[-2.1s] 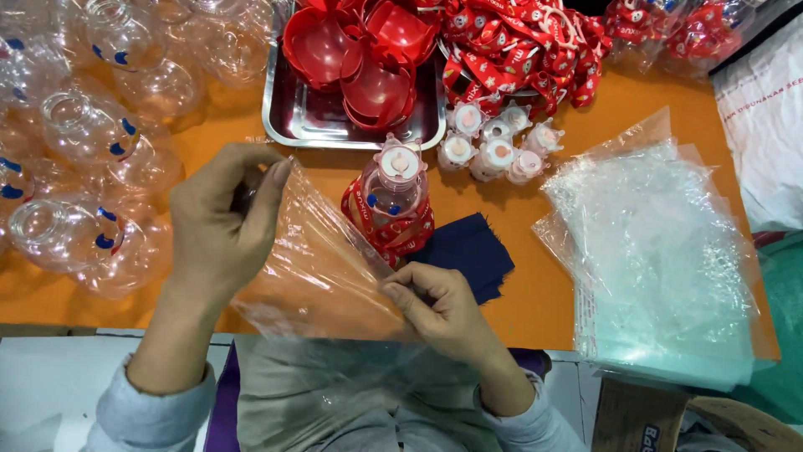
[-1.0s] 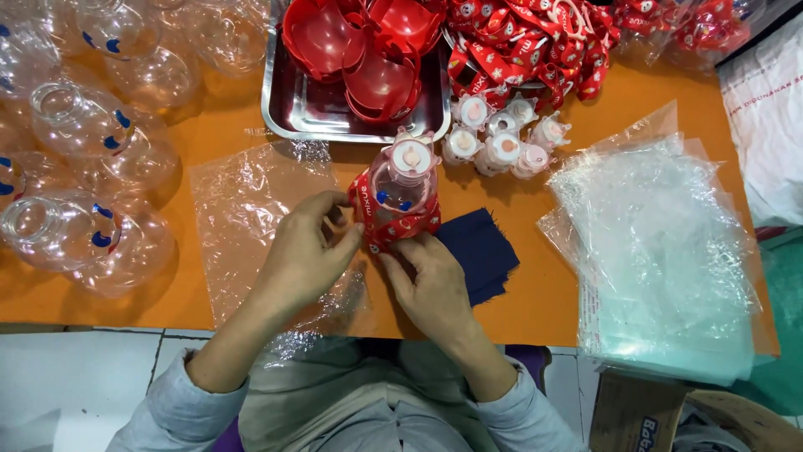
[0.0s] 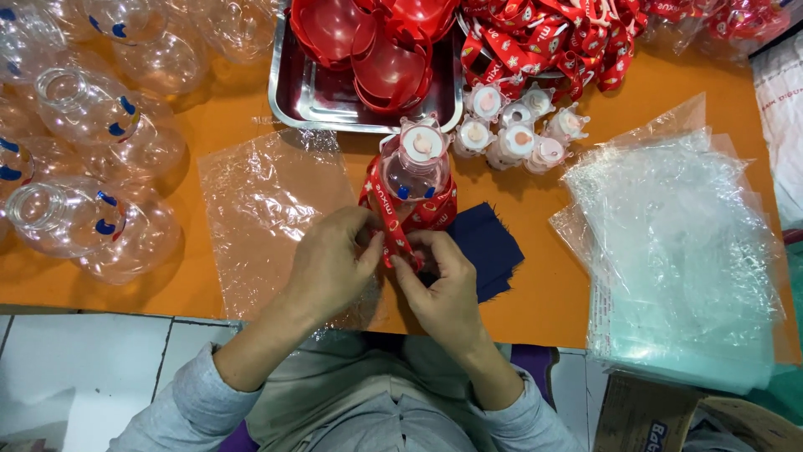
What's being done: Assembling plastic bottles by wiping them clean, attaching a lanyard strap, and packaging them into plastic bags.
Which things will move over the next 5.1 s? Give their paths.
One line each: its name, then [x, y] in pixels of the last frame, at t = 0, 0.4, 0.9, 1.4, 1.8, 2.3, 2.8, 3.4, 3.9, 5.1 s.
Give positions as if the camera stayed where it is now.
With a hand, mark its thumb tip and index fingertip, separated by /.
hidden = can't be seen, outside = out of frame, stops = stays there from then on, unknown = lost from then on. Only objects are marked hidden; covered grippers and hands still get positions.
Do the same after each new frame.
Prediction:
clear bottle with red base and lanyard: [410, 191] [410, 190] [410, 191] [411, 193] [411, 191] [408, 187] [408, 199] [444, 239] [442, 230] [500, 272]
navy blue cloth: [482, 250] [482, 250] [482, 250] [482, 250] [454, 272] [439, 286] stops
left hand: [381, 236]/[377, 228] [384, 233]/[360, 213] [399, 257]/[385, 233] [399, 248]/[390, 244] [373, 228]/[364, 222] [367, 221]/[368, 145] [376, 243]/[389, 146] [408, 248]/[450, 208] [416, 261]/[465, 184] [324, 324]/[280, 247]
right hand: [392, 257]/[404, 237] [409, 250]/[416, 234] [414, 251]/[410, 243] [429, 238]/[416, 228] [455, 212]/[465, 183] [439, 217]/[439, 176] [450, 214]/[454, 200] [461, 211]/[451, 196] [411, 278]/[455, 183] [506, 311]/[489, 249]

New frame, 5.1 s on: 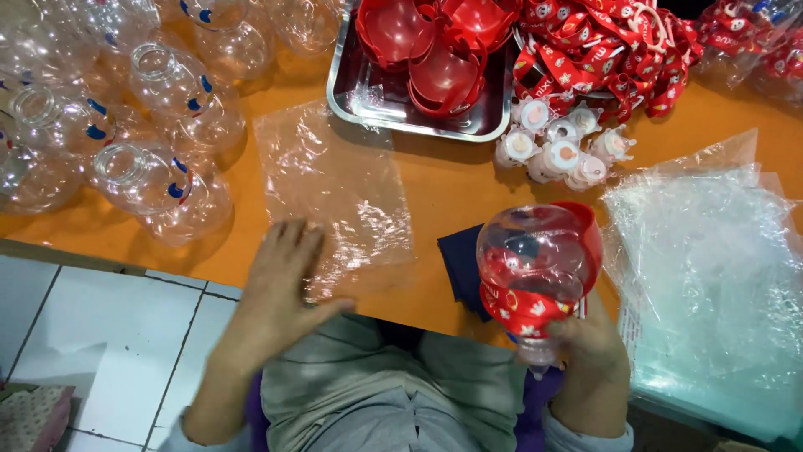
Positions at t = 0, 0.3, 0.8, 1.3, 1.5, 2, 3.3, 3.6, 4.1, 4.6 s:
clear plastic bag: [336, 195] [363, 216] [376, 215] [428, 210] [438, 212] [440, 213] [450, 211] [452, 213] [458, 212] [493, 215]
clear bottle with red base and lanyard: [537, 276] [539, 300] [528, 312] [442, 356] [443, 349] [455, 347] [449, 327] [445, 339] [450, 325] [461, 325]
left hand: [359, 306]/[325, 228] [397, 323]/[382, 259] [381, 295]/[383, 273] [403, 286]/[418, 261] [398, 289]/[419, 260] [393, 289]/[419, 264] [393, 280]/[418, 271] [403, 283]/[429, 276] [402, 281]/[429, 258] [424, 320]/[446, 283]
right hand: [540, 315]/[526, 254] [538, 342]/[518, 270] [515, 392]/[478, 301] [469, 425]/[416, 330] [461, 408]/[422, 330] [472, 400]/[436, 326] [469, 381]/[436, 323] [472, 389]/[431, 323] [462, 361]/[434, 297] [471, 349]/[447, 305]

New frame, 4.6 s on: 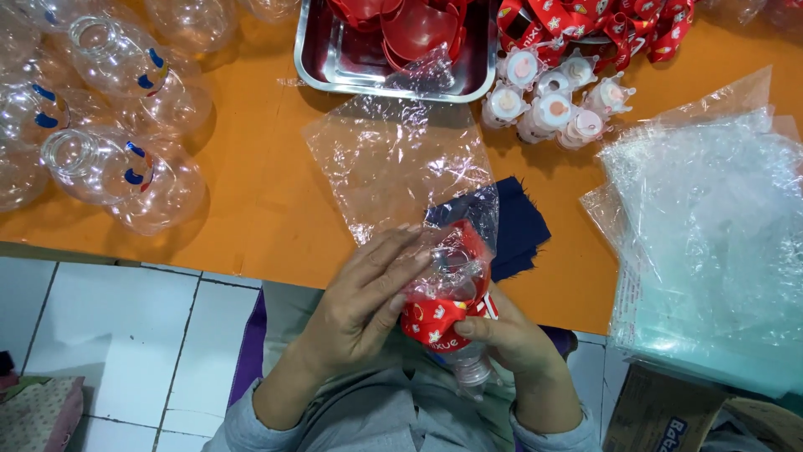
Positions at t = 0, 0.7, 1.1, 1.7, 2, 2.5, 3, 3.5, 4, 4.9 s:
clear plastic bag: [408, 169] [433, 172] [427, 166] [462, 176] [503, 164] [500, 141] [486, 139] [515, 125] [558, 120] [553, 138]
clear bottle with red base and lanyard: [448, 299] [459, 281] [454, 280] [469, 270] [487, 260] [492, 245] [498, 233] [504, 225] [517, 227] [513, 232]
left hand: [402, 296]/[424, 256] [404, 287]/[398, 257] [395, 299]/[396, 292] [446, 292]/[423, 254] [443, 260]/[447, 253] [460, 271]/[462, 272] [472, 286]/[458, 266] [520, 269]/[513, 263] [500, 297]/[503, 283] [455, 244]/[466, 246]
right hand: [458, 323]/[435, 278] [463, 318]/[449, 261] [456, 321]/[443, 262] [459, 315]/[470, 250] [463, 315]/[498, 235] [470, 289]/[512, 224] [464, 274]/[520, 211] [465, 267]/[528, 225] [484, 263]/[557, 202] [521, 260]/[524, 225]

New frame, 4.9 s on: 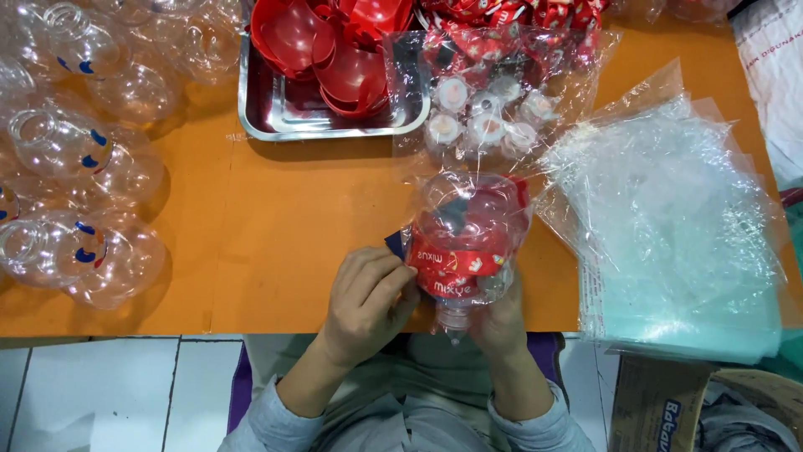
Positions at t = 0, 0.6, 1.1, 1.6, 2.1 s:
clear plastic bag: [483, 157] [487, 164] [453, 168] [387, 182] [366, 184]
clear bottle with red base and lanyard: [467, 249] [477, 245] [471, 245] [418, 242] [394, 234]
left hand: [408, 270]/[417, 271] [431, 292]/[423, 289] [400, 294]/[369, 223] [395, 246]/[397, 208] [338, 217]/[396, 201]
right hand: [478, 275]/[476, 240] [485, 275]/[480, 251] [470, 264]/[478, 230] [407, 289]/[468, 198] [400, 339]/[442, 235]

